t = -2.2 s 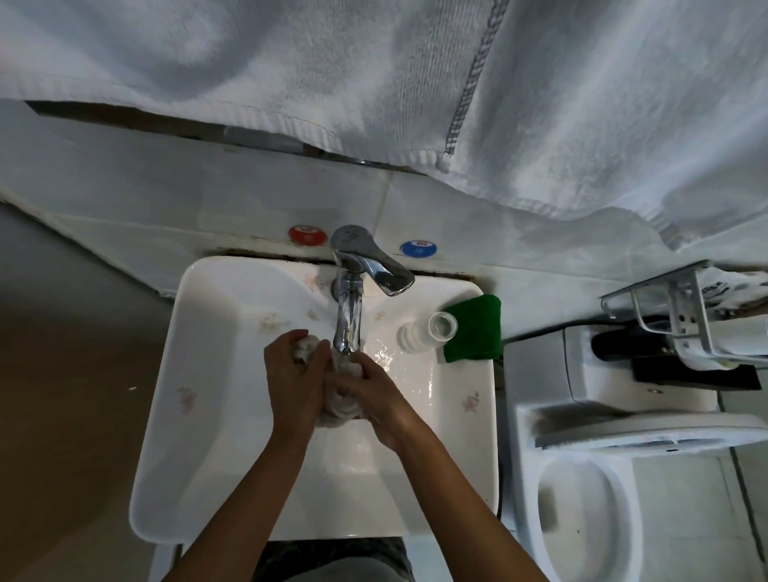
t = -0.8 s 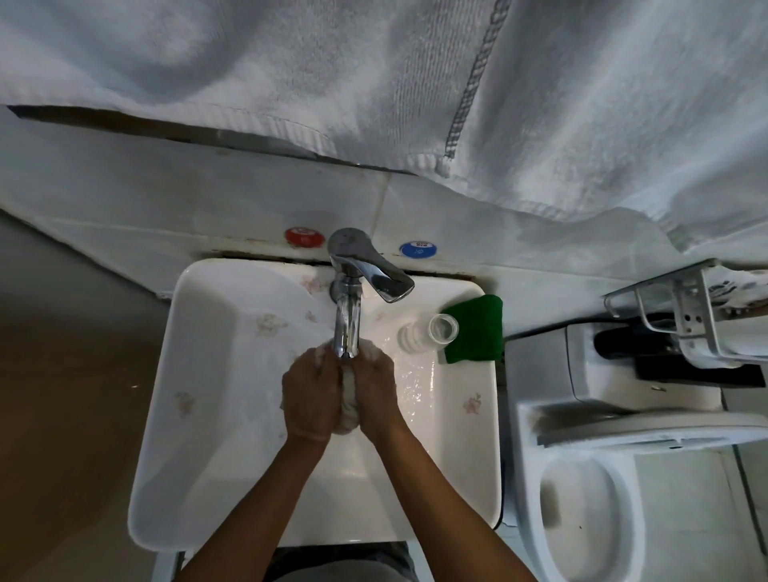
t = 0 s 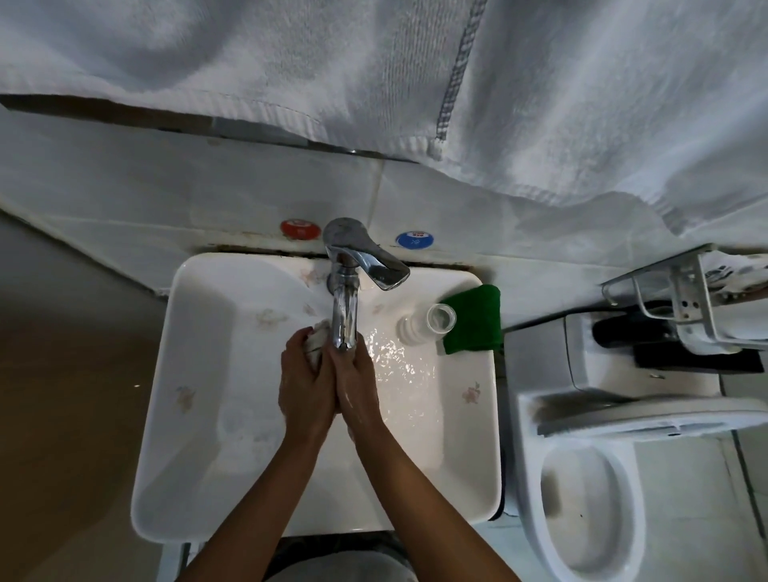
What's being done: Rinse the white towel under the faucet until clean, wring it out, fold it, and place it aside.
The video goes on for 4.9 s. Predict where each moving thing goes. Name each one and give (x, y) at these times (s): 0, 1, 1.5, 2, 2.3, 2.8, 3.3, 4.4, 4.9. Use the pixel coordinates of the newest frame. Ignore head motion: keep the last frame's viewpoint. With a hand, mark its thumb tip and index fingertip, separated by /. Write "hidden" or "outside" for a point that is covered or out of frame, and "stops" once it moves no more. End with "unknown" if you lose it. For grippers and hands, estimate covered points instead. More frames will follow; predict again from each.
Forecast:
small white towel: (318, 348) (332, 382) (344, 378) (334, 367) (327, 373) (334, 349) (340, 355) (342, 394) (323, 343)
left hand: (341, 342)/(320, 332) (323, 332)/(329, 330) (341, 338)/(330, 327) (320, 346)/(319, 345) (314, 329)/(331, 332) (330, 337)/(325, 343) (334, 331)/(321, 329) (329, 334)/(340, 357) (329, 342)/(311, 328)
right hand: (322, 338)/(318, 331) (320, 336)/(324, 329) (341, 339)/(339, 344) (327, 346)/(335, 347) (320, 340)/(321, 324) (339, 343)/(322, 340) (360, 329)/(341, 320) (346, 341)/(339, 355) (330, 341)/(324, 338)

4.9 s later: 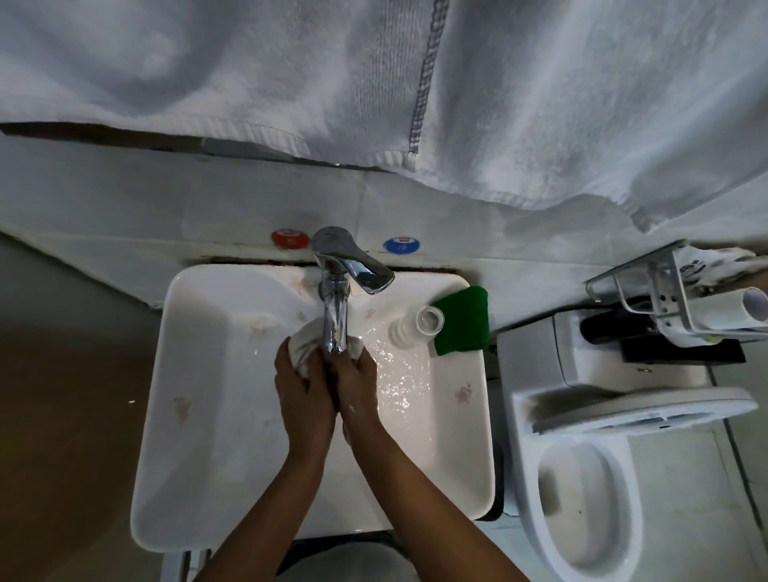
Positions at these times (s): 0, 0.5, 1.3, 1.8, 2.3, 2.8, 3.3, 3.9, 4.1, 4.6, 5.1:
small white towel: (316, 348) (338, 377) (340, 379) (329, 365) (326, 383) (331, 380) (338, 385) (328, 366) (329, 378) (321, 374) (318, 370)
left hand: (321, 347)/(304, 334) (316, 332)/(329, 355) (331, 344)/(334, 359) (326, 334)/(325, 335) (313, 342)/(324, 337) (310, 341)/(312, 336) (318, 344)/(332, 358) (326, 337)/(310, 323) (328, 341)/(310, 322) (300, 330)/(314, 348) (296, 339)/(294, 320)
right hand: (322, 346)/(316, 343) (343, 330)/(329, 340) (349, 341)/(332, 350) (334, 344)/(325, 347) (317, 362)/(324, 377) (328, 346)/(340, 334) (334, 343)/(333, 364) (329, 342)/(355, 321) (323, 341)/(333, 338) (330, 344)/(323, 359) (299, 379)/(332, 334)

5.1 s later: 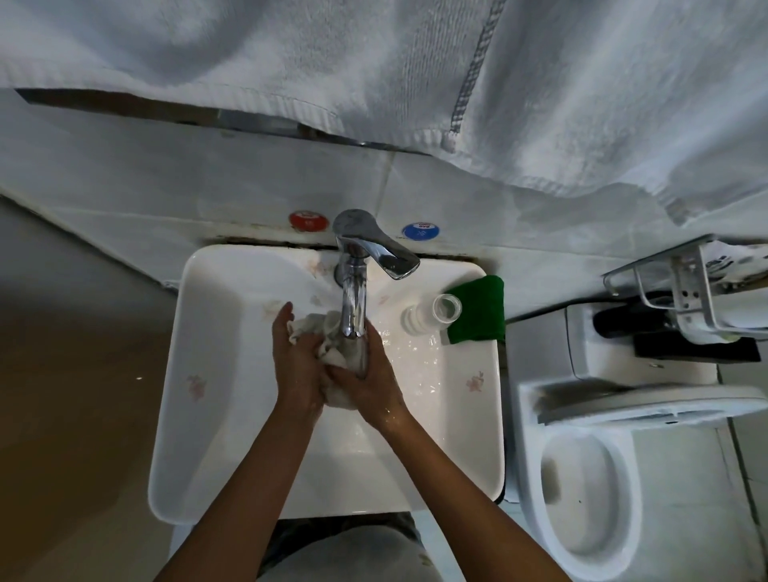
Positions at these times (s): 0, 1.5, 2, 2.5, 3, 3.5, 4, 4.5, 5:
small white towel: (334, 354) (346, 351) (352, 365) (330, 333) (356, 398) (348, 384) (351, 365) (326, 356) (294, 353)
chrome faucet lever: (377, 244) (377, 244) (377, 244) (377, 244) (377, 244) (377, 244) (375, 243) (383, 264) (383, 264)
left hand: (313, 323)/(310, 303) (319, 314)/(337, 338) (353, 324)/(347, 332) (345, 321)/(338, 317) (342, 337)/(353, 358) (326, 329)/(330, 345) (301, 308)/(308, 340) (302, 319)/(283, 301) (299, 321)/(312, 327)
right hand: (316, 362)/(348, 319) (334, 350)/(361, 314) (367, 335)/(362, 337) (341, 325)/(338, 327) (354, 356)/(350, 369) (356, 332)/(353, 332) (410, 254)/(388, 275) (336, 344)/(357, 308) (307, 333)/(290, 345)

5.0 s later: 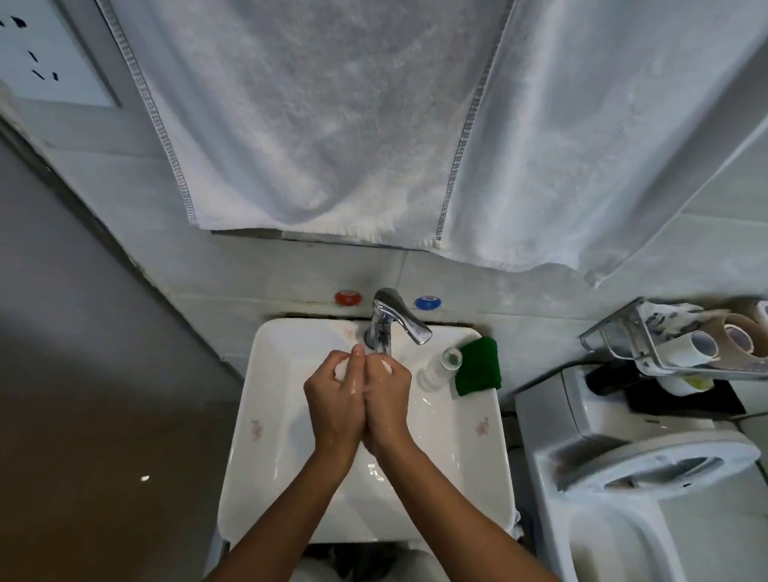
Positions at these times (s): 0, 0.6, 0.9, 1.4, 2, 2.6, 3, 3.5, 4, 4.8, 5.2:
small white towel: (350, 370) (345, 370) (357, 350) (345, 339) (362, 368) (351, 346) (362, 364) (352, 360) (379, 325) (484, 426) (456, 427)
left hand: (355, 347)/(362, 352) (323, 335)/(328, 346) (341, 331)/(332, 323) (356, 318)/(346, 320) (342, 345)/(352, 361) (362, 333)/(345, 317) (364, 345)/(374, 363) (346, 327)/(343, 336) (355, 319)/(370, 283) (429, 337)/(492, 341) (535, 254)/(466, 278)
right hand: (357, 359)/(348, 364) (330, 371)/(348, 341) (358, 341)/(365, 327) (356, 311)/(344, 323) (353, 355)/(354, 350) (355, 317)/(353, 321) (376, 358)/(366, 363) (375, 325)/(355, 339) (405, 223)/(398, 265) (619, 203)/(570, 234) (727, 121)/(590, 159)

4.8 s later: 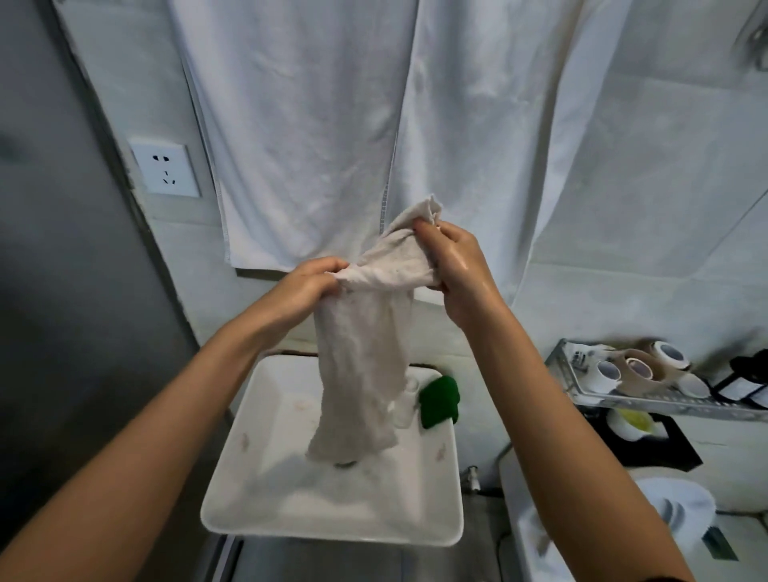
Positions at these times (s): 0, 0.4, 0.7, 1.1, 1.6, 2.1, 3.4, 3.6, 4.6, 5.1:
small white towel: (366, 336) (340, 316) (309, 342) (305, 342) (304, 363) (314, 368) (334, 365) (324, 361) (309, 374) (313, 354)
left hand: (339, 288)/(363, 283) (350, 224)/(338, 242) (318, 222)/(337, 235) (293, 222)/(312, 237) (271, 235)/(267, 262) (266, 228)/(259, 255) (238, 286)/(262, 256) (230, 255)/(231, 229) (239, 298)/(264, 251) (237, 261)/(243, 254)
right hand: (412, 222)/(400, 238) (412, 185)/(394, 204) (307, 276)/(306, 266) (323, 338)/(316, 287) (340, 334)/(336, 308) (375, 369)/(383, 375) (424, 304)/(423, 297) (424, 288)/(442, 278) (431, 309)/(419, 291) (447, 292)/(424, 290)

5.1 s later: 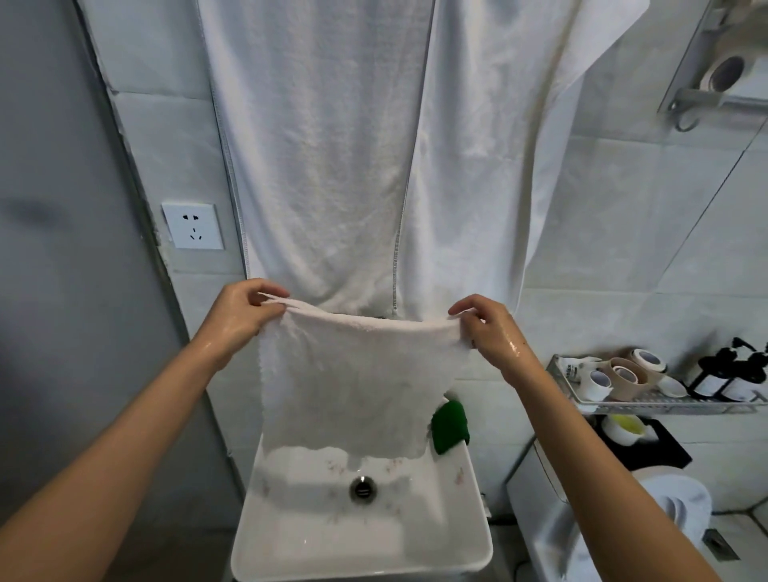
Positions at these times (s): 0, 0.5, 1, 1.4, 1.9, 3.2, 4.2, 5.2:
small white towel: (358, 382) (359, 390) (366, 363) (359, 378) (362, 371) (387, 411) (401, 383) (403, 395)
left hand: (284, 304)/(290, 297) (287, 296)/(290, 291) (277, 283)/(284, 277) (264, 289)/(277, 287) (279, 329)/(268, 330) (377, 343)/(399, 325) (370, 327)/(385, 324) (367, 359)/(383, 338)
right hand: (467, 317)/(449, 317) (458, 330)/(450, 329) (453, 312)/(452, 310) (452, 325)/(450, 309) (458, 302)/(455, 313) (384, 340)/(387, 325) (453, 321)/(449, 325) (442, 366)/(424, 324)

